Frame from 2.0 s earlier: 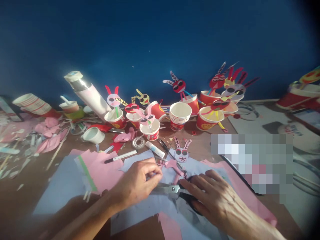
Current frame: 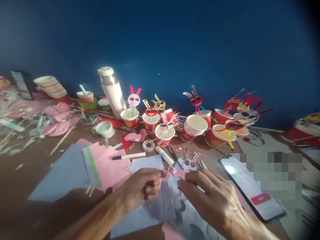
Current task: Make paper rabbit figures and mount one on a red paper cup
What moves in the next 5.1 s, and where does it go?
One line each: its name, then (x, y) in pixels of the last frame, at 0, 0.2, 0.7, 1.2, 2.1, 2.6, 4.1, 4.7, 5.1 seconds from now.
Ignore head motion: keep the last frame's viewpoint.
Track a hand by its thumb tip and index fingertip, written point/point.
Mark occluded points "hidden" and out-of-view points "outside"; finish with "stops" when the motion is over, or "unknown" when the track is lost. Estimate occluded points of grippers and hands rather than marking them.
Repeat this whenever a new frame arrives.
left hand: (162, 174)/(166, 176) (163, 176)/(165, 179) (164, 180)/(164, 185) (158, 173)/(163, 178) (152, 168)/(157, 174) (154, 167)/(158, 173) (155, 164)/(163, 172) (154, 162)/(169, 171) (161, 172)/(169, 175)
right hand: (190, 187)/(179, 186) (181, 181)/(169, 180) (176, 183)/(169, 186) (182, 180)/(178, 184) (198, 149)/(195, 150) (204, 148)/(201, 149) (198, 152)/(197, 152) (162, 182)/(160, 185) (185, 190)/(181, 192)

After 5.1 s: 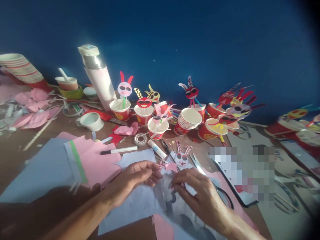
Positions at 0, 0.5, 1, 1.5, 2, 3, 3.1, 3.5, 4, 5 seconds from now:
white paper rabbit head with striped ears: (182, 159) (182, 159) (182, 159) (182, 159) (182, 159) (182, 159) (182, 159) (182, 159) (182, 159) (188, 156)
pink paper scrap: (171, 167) (171, 167) (173, 171) (162, 167) (161, 182) (159, 183) (162, 188) hidden hidden (157, 191)
left hand: (153, 167)/(160, 170) (155, 171)/(156, 177) (174, 175)/(172, 172) (169, 169)/(165, 175) (167, 181)/(167, 183) (162, 183)/(165, 182) (165, 193)/(169, 190) (163, 194)/(161, 200) (161, 186)/(164, 190) (161, 179)/(165, 182)
right hand: (176, 184)/(173, 186) (196, 176)/(193, 177) (199, 180)/(195, 181) (199, 181)/(193, 181) (199, 176)/(194, 177) (193, 179)/(191, 179) (192, 181)/(190, 181) (191, 182)/(188, 183) (194, 174)/(192, 176) (194, 161)/(192, 165)

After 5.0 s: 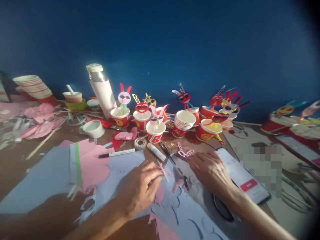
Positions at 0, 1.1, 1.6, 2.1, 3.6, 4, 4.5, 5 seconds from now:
white paper rabbit head with striped ears: (187, 157) (160, 171) (160, 168) (160, 169) (165, 173) (167, 173) (162, 170) (144, 155)
left hand: (160, 177)/(166, 181) (158, 167)/(157, 170) (158, 168)/(155, 170) (158, 168)/(155, 171) (166, 174)/(165, 182) (168, 180)/(167, 189) (160, 174)/(160, 179) (145, 160)/(146, 163)

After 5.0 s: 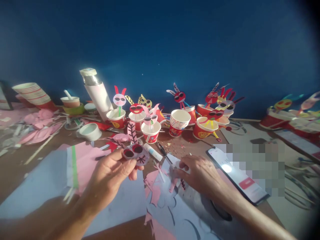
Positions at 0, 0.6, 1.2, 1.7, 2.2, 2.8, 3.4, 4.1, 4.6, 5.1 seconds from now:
white paper rabbit head with striped ears: (137, 155) (149, 163) (147, 162) (150, 167) (148, 163) (165, 185) (183, 158) (179, 162) (179, 161) (190, 147)
pale blue paper sheet: (122, 197) (122, 197) (122, 197) (122, 197) (122, 197) (122, 197) (122, 197) (110, 195) (111, 189) (121, 192)
left hand: (136, 160)/(138, 163) (148, 168)/(148, 172) (145, 167)/(145, 171) (148, 171)/(148, 176) (146, 168)/(146, 174) (162, 187)/(162, 192) (133, 230)/(140, 191) (121, 226)/(130, 219) (96, 207)/(95, 218) (118, 229)/(133, 231)
right hand: (179, 169)/(182, 172) (189, 155)/(190, 158) (198, 176)/(193, 180) (191, 174)/(188, 176) (189, 166)/(184, 168) (172, 186)/(172, 185) (187, 157)/(189, 164) (184, 158)/(189, 169) (184, 158)/(189, 169) (195, 145)/(201, 158)

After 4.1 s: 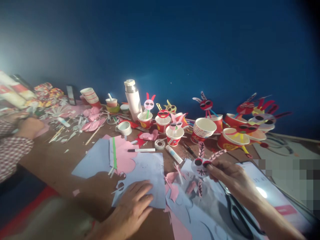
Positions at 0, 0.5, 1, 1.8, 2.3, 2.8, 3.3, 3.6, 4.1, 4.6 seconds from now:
white paper rabbit head with striped ears: (201, 167) (201, 166) (213, 156) (191, 176) (176, 194) (161, 174) (153, 159) (147, 157) (131, 156) (129, 156)
pale blue paper sheet: (142, 179) (143, 174) (150, 179) (144, 186) stops
left hand: (147, 203)/(154, 201) (133, 184)/(132, 191) (148, 203)/(158, 209) (190, 183)/(187, 179) (176, 191)/(175, 192) (158, 168)/(155, 174) (153, 158)/(149, 160) (147, 156)/(143, 160) (127, 152)/(123, 154) (128, 152)/(125, 154)
right hand: (206, 165)/(210, 175) (206, 164)/(210, 175) (219, 155)/(224, 168) (197, 172)/(200, 185) (182, 193)/(186, 204) (195, 176)/(193, 183) (207, 156)/(206, 161) (199, 160)/(201, 160) (205, 165)/(205, 169) (200, 168)/(200, 167)

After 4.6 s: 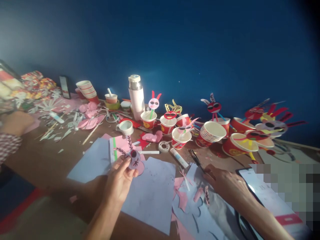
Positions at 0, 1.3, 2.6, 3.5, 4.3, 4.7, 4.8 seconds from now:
white paper rabbit head with striped ears: (135, 162) (137, 188) (180, 204) (175, 196) (184, 190) stops
yellow paper rabbit on sticks: hidden hidden hidden (96, 139) (169, 151) (175, 163) (173, 168)
scalloped pink paper with green strip: (122, 151) (122, 151) (128, 162) stops
left hand: (134, 158)/(130, 159) (131, 183)/(130, 184) (126, 143)/(129, 146) (93, 155)/(89, 155) (177, 174)/(180, 170) (190, 185)/(190, 182) (187, 187)/(185, 187)

